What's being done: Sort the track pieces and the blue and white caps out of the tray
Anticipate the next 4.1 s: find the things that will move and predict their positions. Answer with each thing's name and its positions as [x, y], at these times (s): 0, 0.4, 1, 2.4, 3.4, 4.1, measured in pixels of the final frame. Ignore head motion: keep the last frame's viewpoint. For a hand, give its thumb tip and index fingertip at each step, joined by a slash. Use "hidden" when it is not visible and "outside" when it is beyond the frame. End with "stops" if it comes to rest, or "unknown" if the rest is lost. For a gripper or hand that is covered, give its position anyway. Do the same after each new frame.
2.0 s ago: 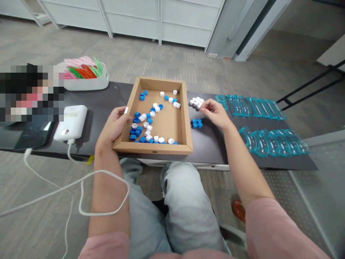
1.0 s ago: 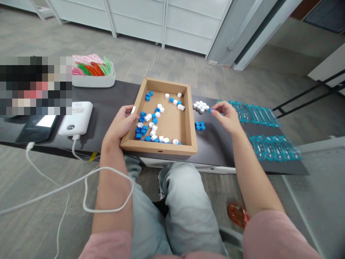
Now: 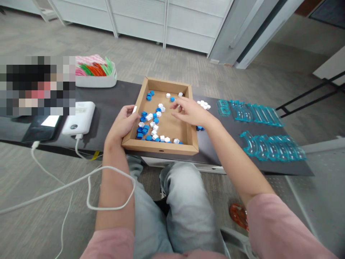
white cap: [161, 106] [160, 107] [210, 110] hidden hidden hidden
white cap: [159, 114] [159, 114] [159, 114] [160, 115] [210, 111] [206, 111]
right hand: [173, 114]/[171, 110] [165, 111]/[160, 109] [209, 111]/[212, 111] [163, 120]/[158, 118] [210, 112]/[211, 111] [207, 114]/[207, 114]

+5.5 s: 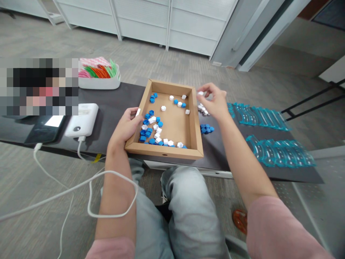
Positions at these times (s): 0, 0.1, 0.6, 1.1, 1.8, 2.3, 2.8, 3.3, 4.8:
white cap: [201, 94] [209, 97] [200, 111] hidden hidden hidden hidden hidden hidden
white cap: [188, 112] [188, 112] [188, 112] [187, 112] [217, 103] [208, 115] [208, 114] [208, 115] hidden
right hand: [196, 97]/[194, 93] [206, 98]/[205, 95] [200, 112]/[201, 111] [187, 110]/[186, 107] [211, 106]/[217, 98] [205, 119]/[207, 113] [206, 117]/[208, 115] [205, 120]/[210, 117] [201, 109]/[201, 110]

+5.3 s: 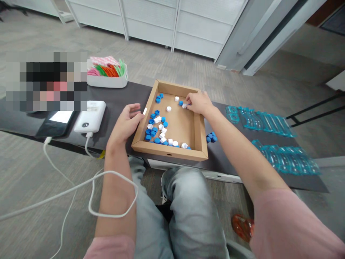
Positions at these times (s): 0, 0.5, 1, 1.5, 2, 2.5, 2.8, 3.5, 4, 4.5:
cardboard tray: [172, 121] [173, 120] [175, 117] [179, 109] [177, 115] [170, 124] stops
blue cap: [188, 106] [220, 119] [223, 133] [221, 142] [220, 142] [219, 142] [219, 142] hidden hidden hidden
blue cap: hidden hidden hidden hidden hidden [166, 145] [166, 145] [170, 140] [173, 136] [221, 120]
left hand: [143, 116]/[140, 106] [159, 137]/[156, 130] [175, 142]/[170, 133] [178, 125]/[173, 112] [175, 138]/[168, 126] [155, 135]/[149, 129] [126, 114]/[126, 113] [130, 119]/[133, 121] stops
right hand: [186, 106]/[185, 103] [219, 118]/[222, 116] [223, 134]/[224, 129] [219, 143]/[220, 136] [220, 145]/[221, 141] [222, 140]/[224, 140] [223, 135]/[226, 136] [152, 142]/[141, 139] [174, 137]/[170, 139] [216, 124]/[215, 119]

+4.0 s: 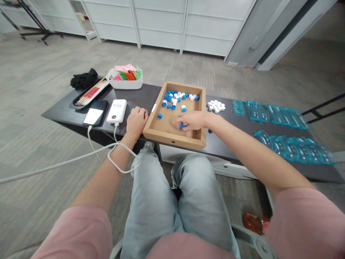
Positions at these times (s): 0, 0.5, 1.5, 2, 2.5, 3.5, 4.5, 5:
blue cap: [181, 126] [225, 112] [228, 130] hidden hidden hidden hidden hidden
blue cap: hidden hidden hidden hidden hidden [226, 103] [226, 130] hidden
right hand: [182, 128]/[179, 129] [222, 116]/[221, 112] [217, 136]/[220, 124] [213, 122]/[212, 119] unknown

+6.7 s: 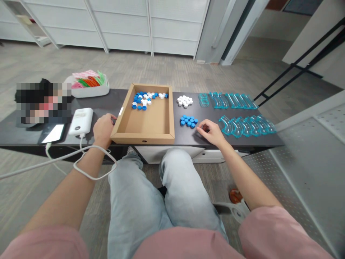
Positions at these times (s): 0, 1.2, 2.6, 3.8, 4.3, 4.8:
blue cap: [144, 108] [188, 105] [197, 125] hidden hidden hidden
white cap: hidden hidden [150, 103] [192, 96] [190, 107] [189, 105]
right hand: [195, 128]/[198, 130] [183, 108]/[185, 107] [198, 124]/[202, 125] [188, 99]/[192, 97] [189, 109]/[190, 107] [191, 109]/[193, 107]

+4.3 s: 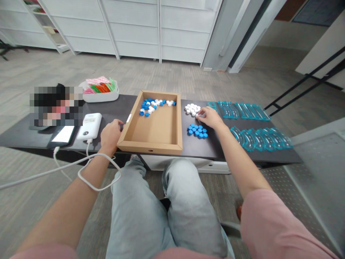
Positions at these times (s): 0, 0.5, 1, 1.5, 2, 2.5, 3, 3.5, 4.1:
white cap: [150, 112] [150, 112] [150, 112] [150, 111] [178, 99] [205, 109] [202, 112] [200, 113] hidden
right hand: [196, 118]/[197, 116] [199, 117]/[200, 116] [158, 111]/[155, 109] [152, 115]/[149, 112] [171, 102]/[178, 102] [201, 109]/[204, 108] [202, 115]/[200, 111] [201, 119]/[200, 113] [187, 114]/[185, 111]

